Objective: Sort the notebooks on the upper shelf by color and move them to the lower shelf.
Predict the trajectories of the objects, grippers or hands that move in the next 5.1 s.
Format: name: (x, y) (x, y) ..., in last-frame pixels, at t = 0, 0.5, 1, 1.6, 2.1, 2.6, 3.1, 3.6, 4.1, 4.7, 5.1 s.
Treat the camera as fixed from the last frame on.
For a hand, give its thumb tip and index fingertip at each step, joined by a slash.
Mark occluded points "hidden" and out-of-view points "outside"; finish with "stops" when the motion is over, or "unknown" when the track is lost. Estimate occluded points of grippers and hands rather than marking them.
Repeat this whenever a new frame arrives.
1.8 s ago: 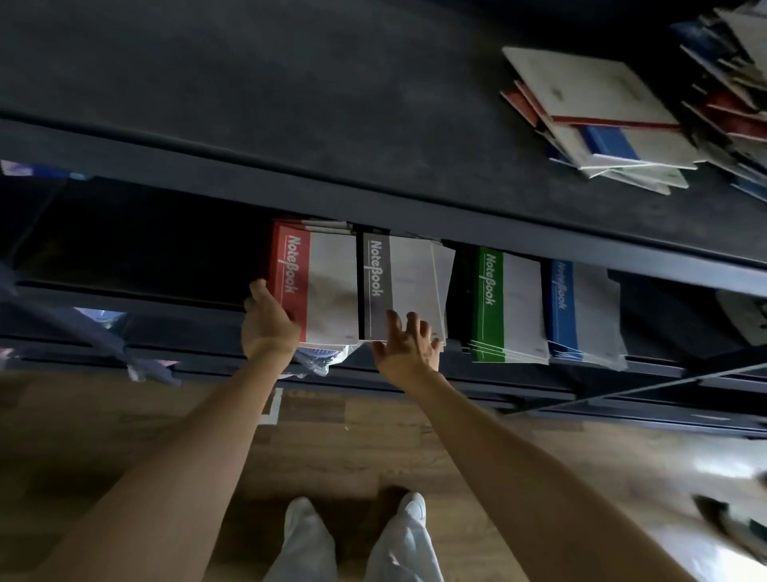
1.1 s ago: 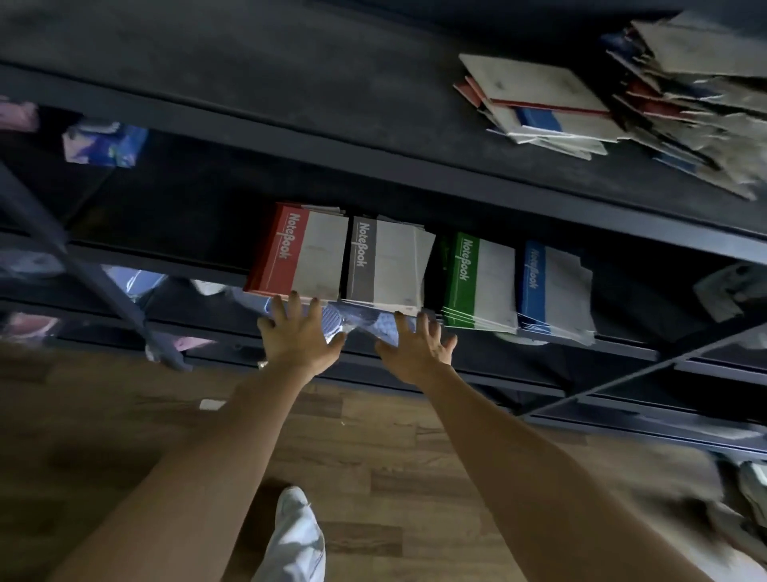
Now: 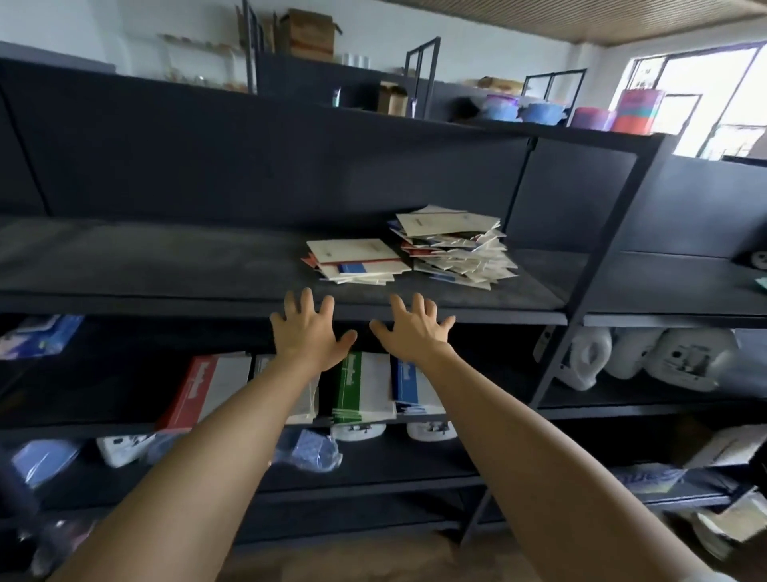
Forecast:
red and white notebook: (352, 251) (352, 251) (356, 250) (329, 183) (296, 222) (291, 235) (296, 236) (277, 243) (277, 275) (245, 276) (247, 268)
blue and white notebook: (369, 268) (369, 268) (369, 268) (369, 268) (369, 268) (368, 252) (375, 262) (363, 237) (278, 241) (258, 245) (263, 264)
red and white notebook: hidden hidden hidden (310, 230) (310, 230) (310, 230) (310, 230) (310, 230) (310, 230) (337, 231) (228, 196)
left hand: (355, 328)/(327, 293) (324, 269)/(310, 245) (294, 258)/(275, 243) (286, 226)/(277, 233) (293, 216)/(299, 214) (300, 230)/(302, 234) (293, 236)/(292, 230) (267, 232)/(267, 233) (263, 228)/(263, 232) (243, 228)/(238, 237) (245, 223)/(261, 236)
right hand: (373, 320)/(393, 295) (333, 263)/(353, 252) (317, 260)/(332, 249) (329, 173)/(332, 170) (328, 239)/(317, 236) (322, 244)/(315, 247) (342, 260)/(349, 261) (338, 227)/(341, 224) (305, 233)/(312, 241) (323, 250)/(327, 249) (278, 242)/(256, 233)

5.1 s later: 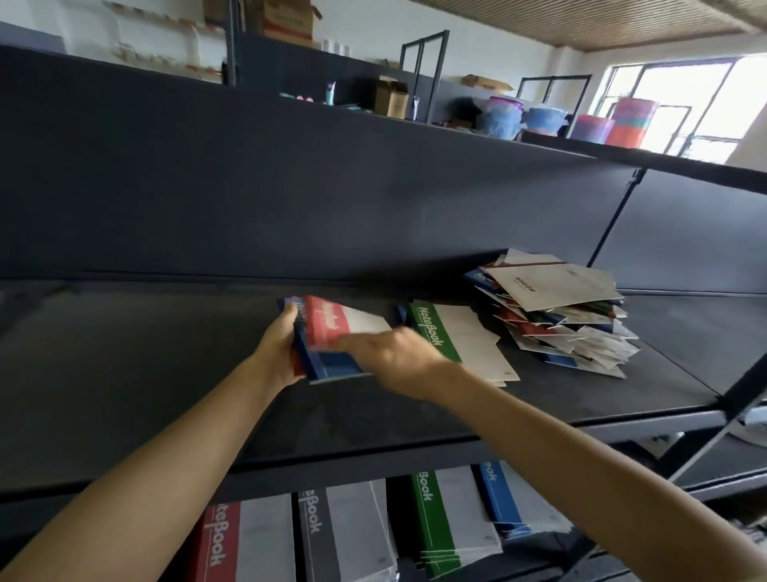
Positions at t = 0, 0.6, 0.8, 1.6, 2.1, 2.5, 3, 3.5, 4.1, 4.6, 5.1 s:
red and white notebook: (296, 364) (307, 387) (298, 394) (296, 390) (285, 385) (312, 384) (283, 384) (274, 393) (293, 395) (279, 392) (303, 398)
blue and white notebook: (326, 364) (337, 391) (325, 398) (322, 399) (313, 391) (339, 399) (311, 398) (305, 417) (319, 417) (300, 417) (314, 435)
red and white notebook: (345, 324) (330, 338) (317, 340) (275, 380) (260, 378) hidden hidden hidden hidden hidden hidden
green and white notebook: (461, 340) (460, 338) (458, 338) (295, 336) (284, 336) (313, 339) (294, 385) (288, 400) (297, 393) (278, 394) (262, 345)
gray and white notebook: hidden hidden hidden (454, 341) (442, 328) (351, 309) (303, 329) (314, 338) (347, 385) (337, 382) hidden
red and white notebook: hidden hidden hidden hidden (392, 343) (392, 343) (439, 338) (444, 328) (348, 338) (328, 332) (285, 269)
blue and white notebook: hidden hidden hidden hidden hidden (479, 371) (479, 371) (479, 371) (446, 346) (444, 344) (321, 322)
left hand: (302, 305)/(323, 322) (319, 332)/(312, 331) (308, 333)/(304, 331) (294, 337)/(289, 328) (284, 333)/(279, 325) (310, 308)/(314, 318) (292, 327)/(284, 323) (292, 327)/(290, 337) (312, 344)/(305, 338) (292, 337)/(286, 330) (293, 328)/(303, 326)
right hand: (371, 348)/(331, 331) (435, 362)/(438, 350) (438, 358)/(436, 340) (391, 351)/(405, 333) (406, 364)/(408, 350) (365, 327)/(364, 318) (399, 374)/(410, 346) (411, 337)/(415, 311) (406, 348)/(423, 334) (412, 345)/(413, 326) (305, 366)/(300, 333)

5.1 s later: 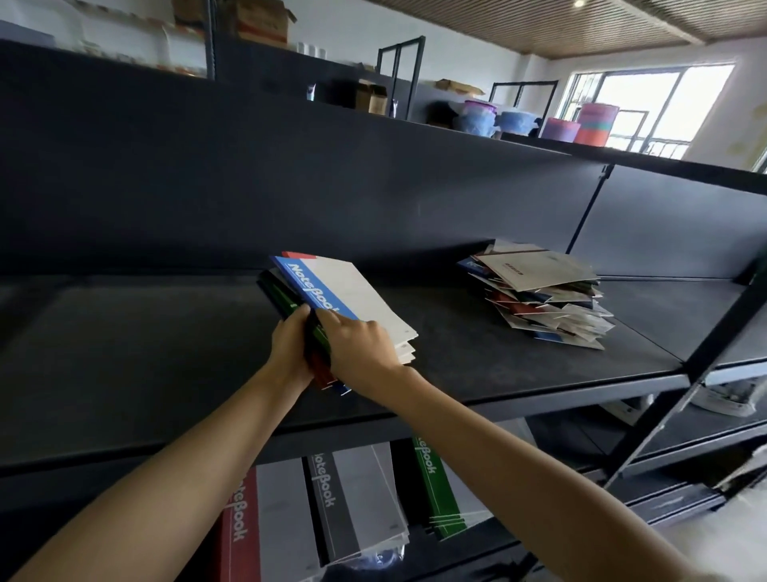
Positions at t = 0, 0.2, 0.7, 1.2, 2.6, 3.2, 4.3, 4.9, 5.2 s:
red and white notebook: (322, 374) (322, 385) (338, 399) outside outside outside outside outside outside
blue and white notebook: (352, 392) (357, 395) (386, 409) (469, 581) outside outside outside outside outside
green and white notebook: (300, 316) (333, 367) (381, 397) (461, 563) outside outside outside outside outside
red and white notebook: (300, 256) (306, 259) (321, 251) (351, 383) outside (528, 535) (494, 504) (492, 554) outside
blue and white notebook: (345, 298) (350, 309) (365, 320) (419, 460) outside (558, 503) (512, 447) stops
left hand: (312, 309)/(317, 310) (322, 318)/(321, 314) (342, 312)/(347, 325) (389, 472)/(408, 476) outside (549, 564)/(527, 561) (508, 536)/(499, 529) outside outside
right hand: (329, 341)/(321, 312) (339, 331)/(327, 314) (390, 335)/(397, 337) (452, 456)/(447, 450) outside (610, 527)/(600, 521) (547, 502)/(552, 512) outside/(535, 563) outside

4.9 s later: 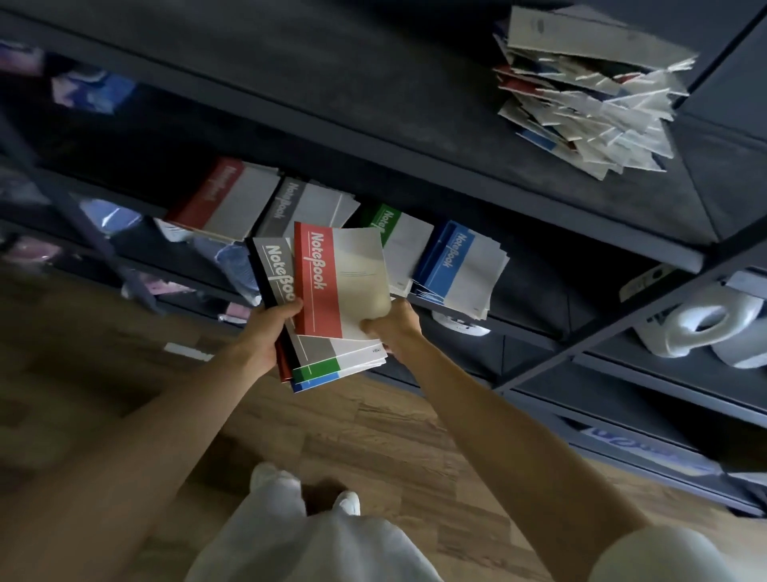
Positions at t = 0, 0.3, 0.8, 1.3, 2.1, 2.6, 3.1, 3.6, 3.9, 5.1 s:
red and white notebook: (283, 365) (189, 364) outside (32, 263) (28, 228) (62, 213) (137, 233) (168, 244) (161, 255) (246, 276)
blue and white notebook: (326, 379) (239, 374) (54, 360) (80, 280) (61, 248) (90, 236) (159, 254) (198, 262) (197, 272) (273, 295)
green and white notebook: (324, 368) (247, 361) (91, 348) (107, 281) (91, 255) (122, 244) (182, 233) (223, 224) (215, 232) (340, 251)
gray and white notebook: (288, 294) (196, 284) (65, 290) (104, 218) (105, 199) (141, 185) (243, 207) (317, 226) (308, 219) (314, 207)
red and white notebook: (343, 282) (259, 271) (153, 259) (199, 217) (222, 193) (228, 175) stops
left hand: (306, 302)/(307, 298) (208, 297)/(207, 289) (39, 282)/(32, 275) (56, 222)/(66, 211) (59, 193)/(71, 190) (101, 184)/(111, 175) (168, 191)/(179, 197) (195, 205)/(196, 204) (188, 223)/(189, 212) (283, 232)/(287, 229)
right hand: (359, 326)/(380, 313) (276, 315)/(300, 302) (160, 306)/(196, 294) (213, 243)/(229, 241) (219, 228)/(237, 224) (145, 196)/(141, 209) (244, 233)/(258, 235) (327, 250)/(338, 250) (312, 252)/(320, 251) (351, 274)/(361, 274)

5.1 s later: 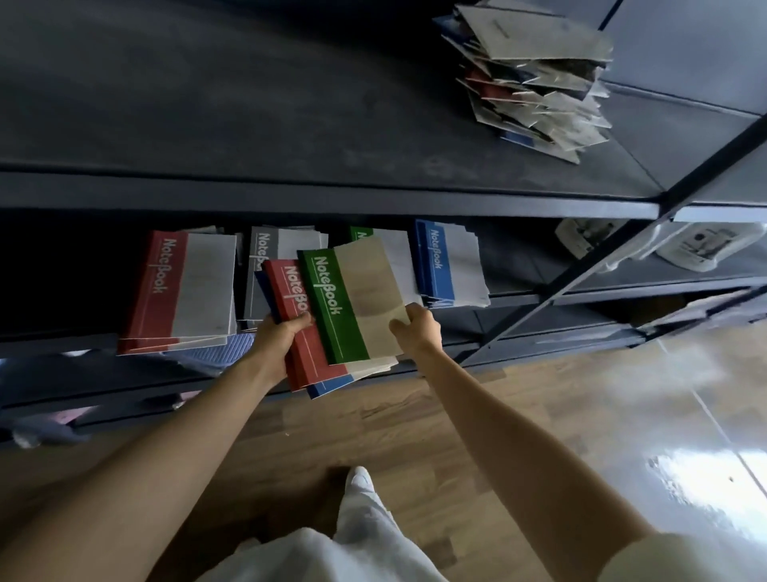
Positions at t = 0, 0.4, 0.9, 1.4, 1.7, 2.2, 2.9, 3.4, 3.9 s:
red and white notebook: (294, 378) (324, 363) (323, 378) (312, 370) (232, 384) (89, 398) (26, 421) outside (129, 366)
blue and white notebook: (336, 384) (357, 362) (352, 374) (346, 363) (279, 373) (62, 308) (85, 349) (45, 359) (193, 313)
red and white notebook: (303, 330) (339, 305) (330, 318) (322, 307) (249, 314) (157, 318) (186, 295) (179, 284) (164, 274)
green and white notebook: (356, 300) (389, 280) (384, 271) (385, 264) stops
left hand: (315, 313)/(307, 304) (339, 308)/(318, 299) (326, 323)/(308, 312) (322, 317)/(300, 300) (241, 325)/(218, 310) (100, 323)/(100, 319) (34, 346)/(32, 342) outside (146, 329)/(157, 324)
right hand: (396, 324)/(399, 318) (425, 288)/(430, 289) (427, 294)/(423, 287) (352, 308)/(371, 312) (288, 314)/(295, 301) (206, 326)/(213, 319) (235, 305)/(227, 295) (191, 308)/(198, 303) (225, 318)/(240, 316)

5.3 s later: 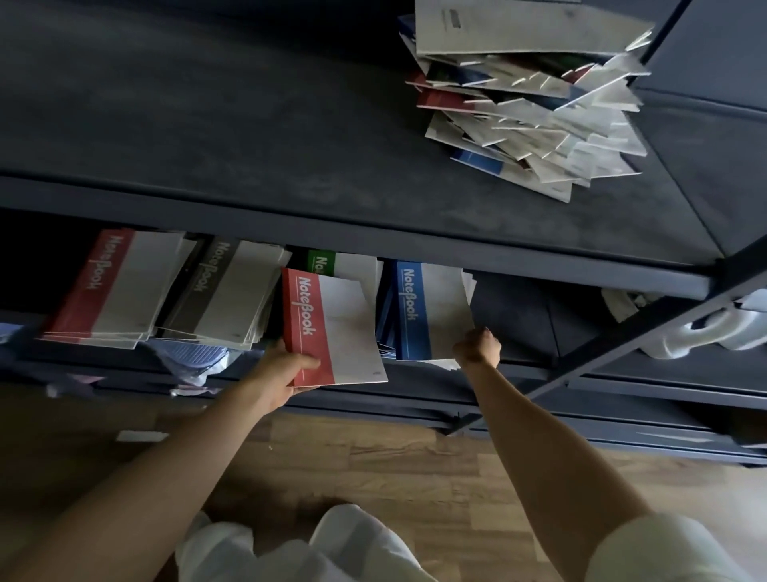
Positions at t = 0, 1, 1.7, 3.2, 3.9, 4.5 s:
red and white notebook: (332, 329) (92, 291) (23, 279) outside hidden hidden
red and white notebook: (527, 26) (527, 26) (527, 26) (527, 26) (527, 26) outside
left hand: (322, 364)/(315, 336) (110, 322)/(108, 317) (24, 351)/(14, 319) (186, 345)/(174, 237) (338, 102)/(326, 60) outside
right hand: (466, 350)/(470, 340) (185, 328)/(192, 310) (128, 316)/(153, 302) (272, 325)/(353, 267) (419, 70)/(459, 9) outside

